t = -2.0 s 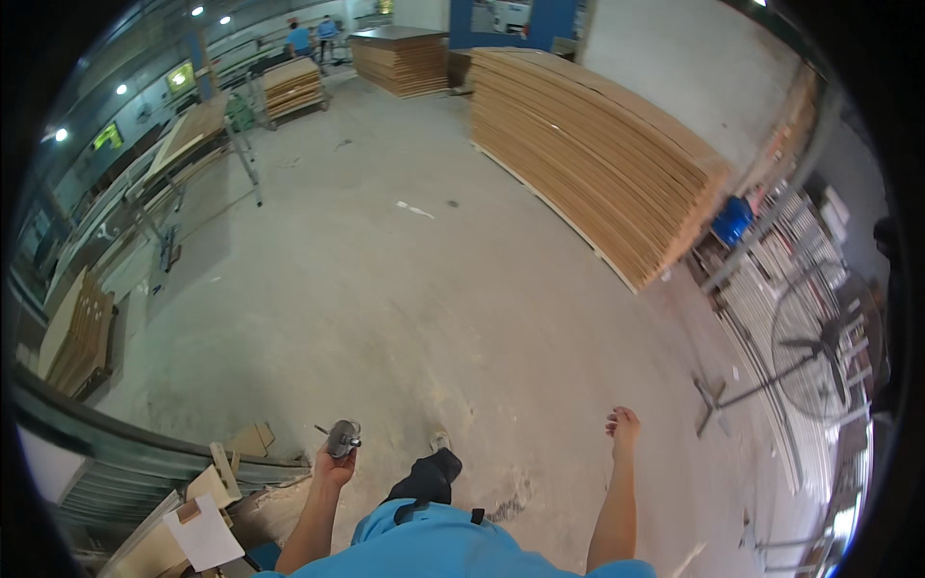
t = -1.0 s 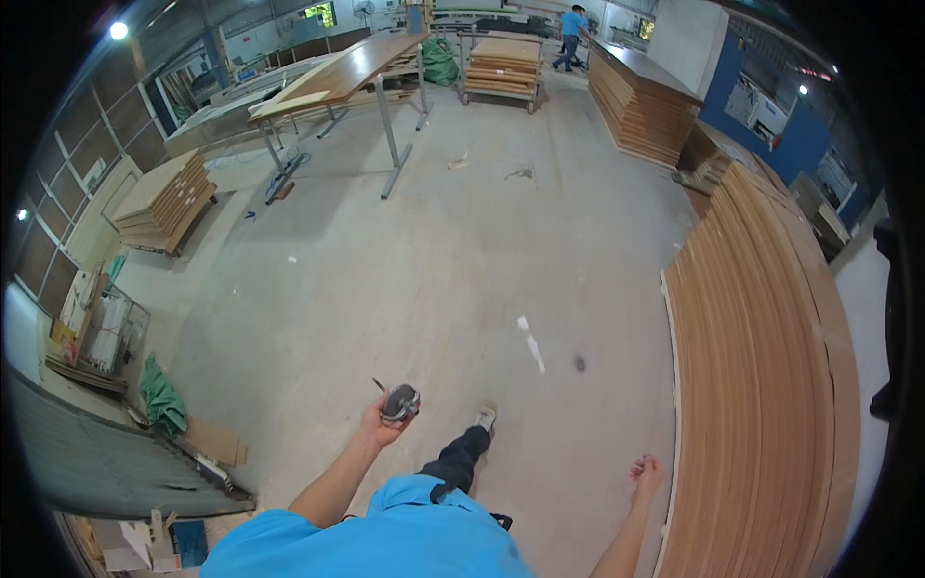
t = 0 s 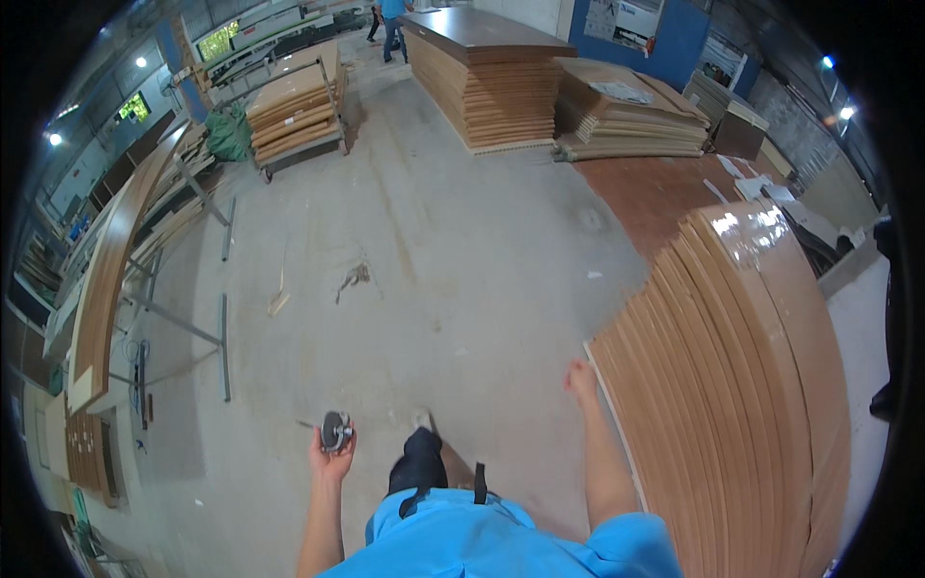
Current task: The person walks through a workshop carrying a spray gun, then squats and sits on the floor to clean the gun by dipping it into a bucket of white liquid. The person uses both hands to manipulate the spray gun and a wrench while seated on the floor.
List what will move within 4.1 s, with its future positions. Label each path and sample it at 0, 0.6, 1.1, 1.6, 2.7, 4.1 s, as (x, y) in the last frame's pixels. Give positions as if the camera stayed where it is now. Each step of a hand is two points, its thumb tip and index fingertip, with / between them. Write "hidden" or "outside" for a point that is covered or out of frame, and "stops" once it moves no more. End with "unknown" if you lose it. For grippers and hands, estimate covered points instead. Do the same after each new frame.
round metal spray gun lid with tube: (335, 431) (360, 209) (375, 139) (378, 108) (359, 57) (366, 35)
left hand: (313, 427)/(332, 418) (348, 204)/(363, 202) (364, 136)/(376, 135) (367, 107)/(374, 106) (353, 57)/(358, 56) (364, 34)/(368, 35)
right hand: (571, 366)/(566, 368) (496, 384)/(497, 391) (501, 146)/(498, 148) (471, 163)/(472, 163) (416, 90)/(416, 91) (389, 48)/(388, 49)

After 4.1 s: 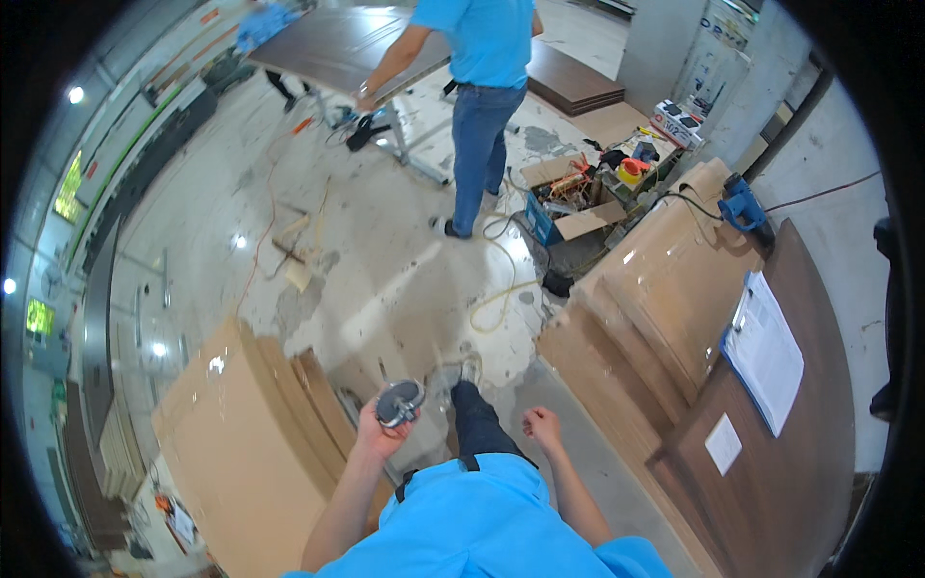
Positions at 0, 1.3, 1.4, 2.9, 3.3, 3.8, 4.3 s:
round metal spray gun lid with tube: (399, 403) (521, 166) (523, 163) (539, 111) (525, 110) (504, 84) (513, 60)
left hand: (380, 386)/(404, 387) (522, 157)/(530, 162) (525, 154)/(532, 158) (534, 105)/(547, 112) (520, 104)/(533, 110) (500, 81)/(513, 84) (511, 57)/(522, 60)
right hand: (527, 411)/(523, 415) (551, 254)/(546, 256) (553, 254)/(548, 255) (579, 217)/(575, 220) (586, 214)/(582, 217) (576, 179)/(571, 181) (562, 177)/(559, 178)

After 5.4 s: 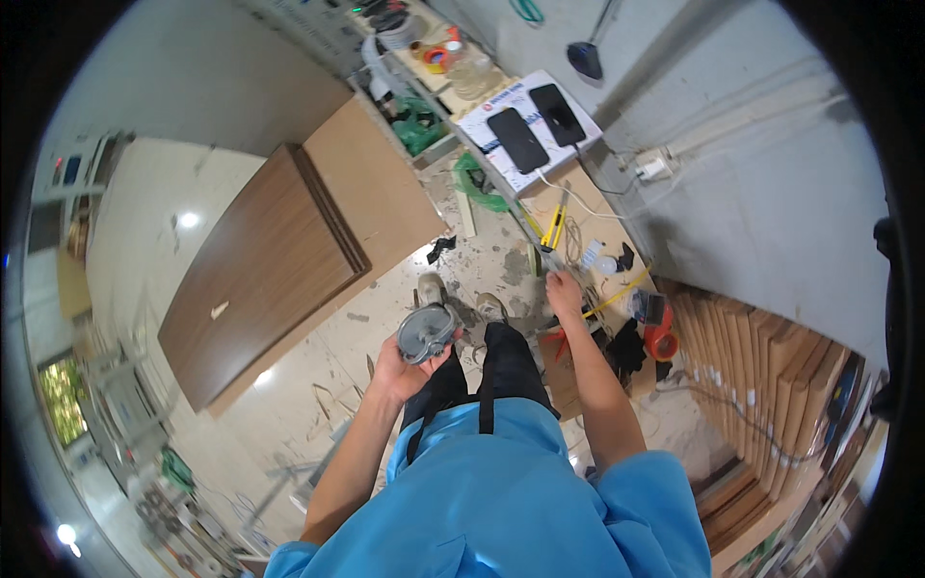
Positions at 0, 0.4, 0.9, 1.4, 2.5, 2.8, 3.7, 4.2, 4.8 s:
round metal spray gun lid with tube: (426, 334) (394, 314) (387, 297) (400, 254) (347, 216) (339, 222) (320, 246) (328, 301) (350, 309)
bunch of thin wire cleaning brushes: (571, 240) (571, 240) (582, 231) (549, 296) (359, 350) (356, 353) (424, 323) (418, 267) (378, 249)
left hand: (411, 324)/(436, 312) (381, 295)/(404, 298) (377, 279)/(400, 285) (388, 245)/(414, 240) (331, 204)/(346, 192) (320, 202)/(334, 196) (303, 225)/(320, 226) (336, 265)/(347, 276) (363, 272)/(370, 282)
right hand: (550, 274)/(551, 278) (572, 238)/(584, 240) (589, 234)/(595, 235) (547, 304)/(544, 305) (394, 362)/(394, 358) (389, 363)/(390, 360) (486, 306)/(483, 297) (492, 243)/(491, 241) (423, 227)/(435, 221)

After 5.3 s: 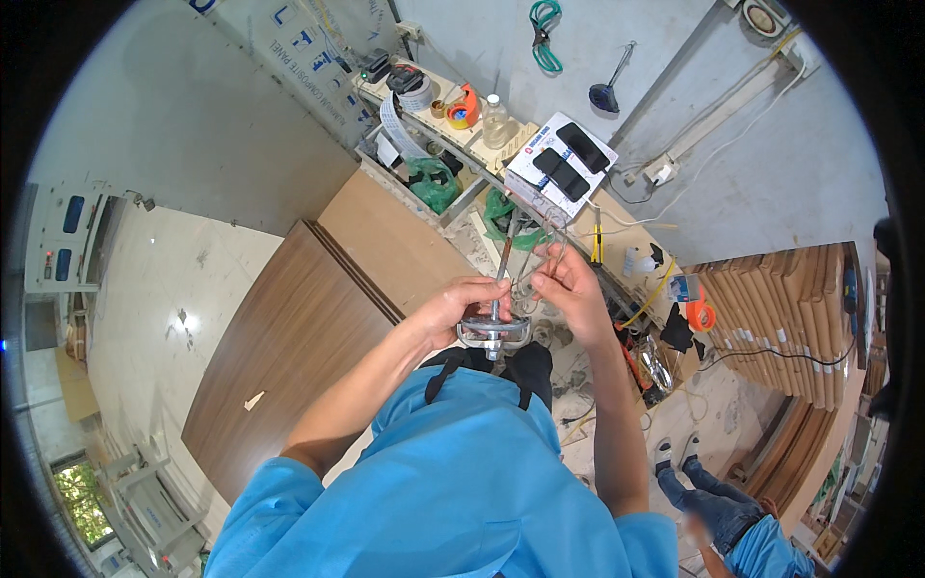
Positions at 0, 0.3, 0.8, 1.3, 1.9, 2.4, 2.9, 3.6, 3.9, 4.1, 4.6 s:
round metal spray gun lid with tube: (494, 331) (489, 331) (477, 325) (475, 341) (482, 339) (457, 325) (447, 329) (455, 350) (466, 352) (465, 348) (456, 326)
bunch of thin wire cleaning brushes: (539, 267) (532, 258) (537, 258) (561, 265) (542, 291) (562, 326) (548, 359) (540, 346) (539, 344) (528, 343) (545, 331)
left hand: (503, 280)/(503, 302) (498, 280)/(499, 302) (493, 285)/(503, 293) (481, 312)/(495, 316) (511, 319)/(511, 320) (485, 309)/(480, 315) (473, 319)/(467, 319) (490, 332)/(480, 340) (499, 340)/(483, 349) (496, 337)/(477, 343) (486, 293)/(489, 302)
right hand: (538, 275)/(536, 251) (548, 263)/(532, 245) (541, 266)/(531, 249) (588, 271)/(570, 236) (547, 287)/(538, 269) (553, 328)/(551, 320) (557, 382)/(544, 381) (528, 357)/(536, 358) (532, 358)/(546, 361) (522, 351)/(536, 352) (539, 332)/(544, 338)

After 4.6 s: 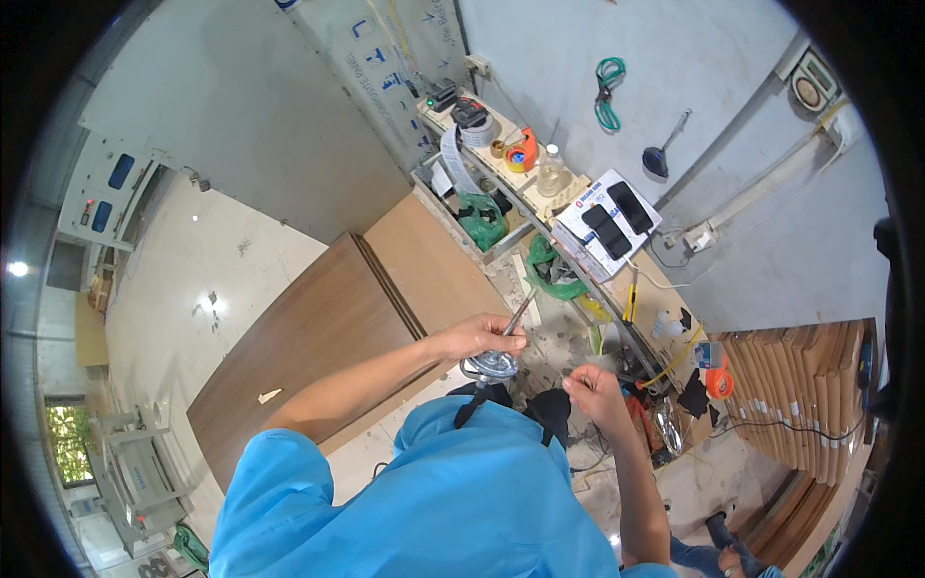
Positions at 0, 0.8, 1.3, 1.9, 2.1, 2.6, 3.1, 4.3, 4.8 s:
round metal spray gun lid with tube: (490, 364) (532, 360) (532, 355) (523, 314) (524, 318) (536, 332) (551, 343) (554, 357) (552, 363)
bunch of thin wire cleaning brushes: (571, 381) (580, 379) (597, 380) (603, 406) (599, 409) (592, 427) (588, 435) (586, 417) (592, 415)
left hand: (523, 338)/(524, 346) (544, 321)/(552, 334) (541, 309)/(550, 324) (508, 268)/(537, 279) (510, 270)/(540, 284) (530, 276)/(556, 297) (544, 282)/(576, 303) (561, 319)/(578, 321) (564, 331)/(575, 328)
right hand: (565, 382)/(569, 388) (571, 370)/(582, 373) (583, 379)/(587, 383) (582, 399)/(586, 406) (581, 398)/(584, 405) (576, 396)/(580, 405) (576, 397)/(575, 402) (578, 405)/(575, 421) (577, 407)/(587, 420)

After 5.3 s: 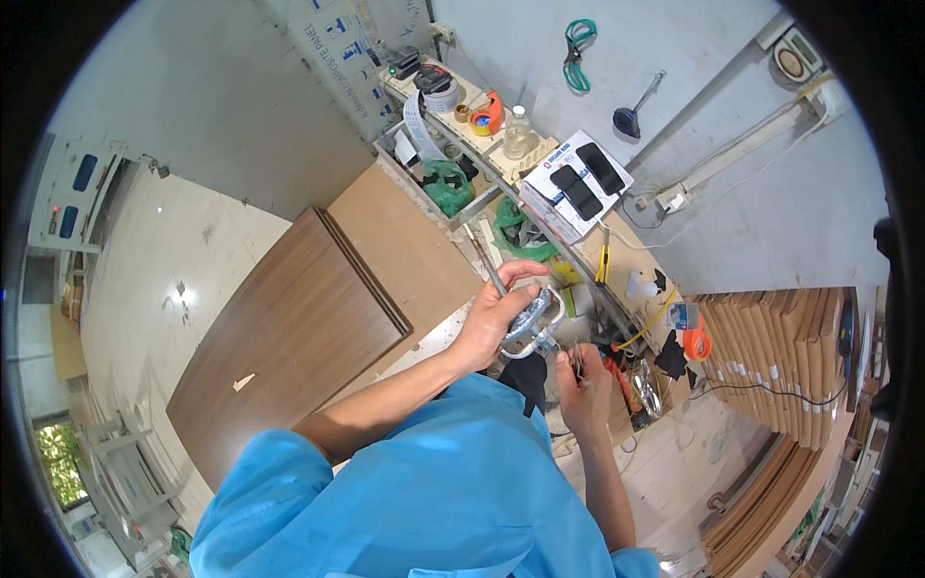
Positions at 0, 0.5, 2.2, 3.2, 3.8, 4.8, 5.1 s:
round metal spray gun lid with tube: (530, 318) (570, 318) (478, 178) (447, 99) (425, 95) (409, 101) (408, 104)
bunch of thin wire cleaning brushes: (575, 364) hidden (587, 331) hidden hidden hidden hidden
left hand: (534, 287)/(545, 277) (575, 329)/(603, 309) (465, 143)/(502, 134) (422, 38)/(462, 2) (395, 37)/(428, 1) (374, 42)/outside (370, 42)/outside
right hand: (561, 358)/(568, 369) (548, 315)/(561, 285) (592, 349)/(593, 355) (571, 349)/(579, 357) (568, 348)/(577, 355) stops

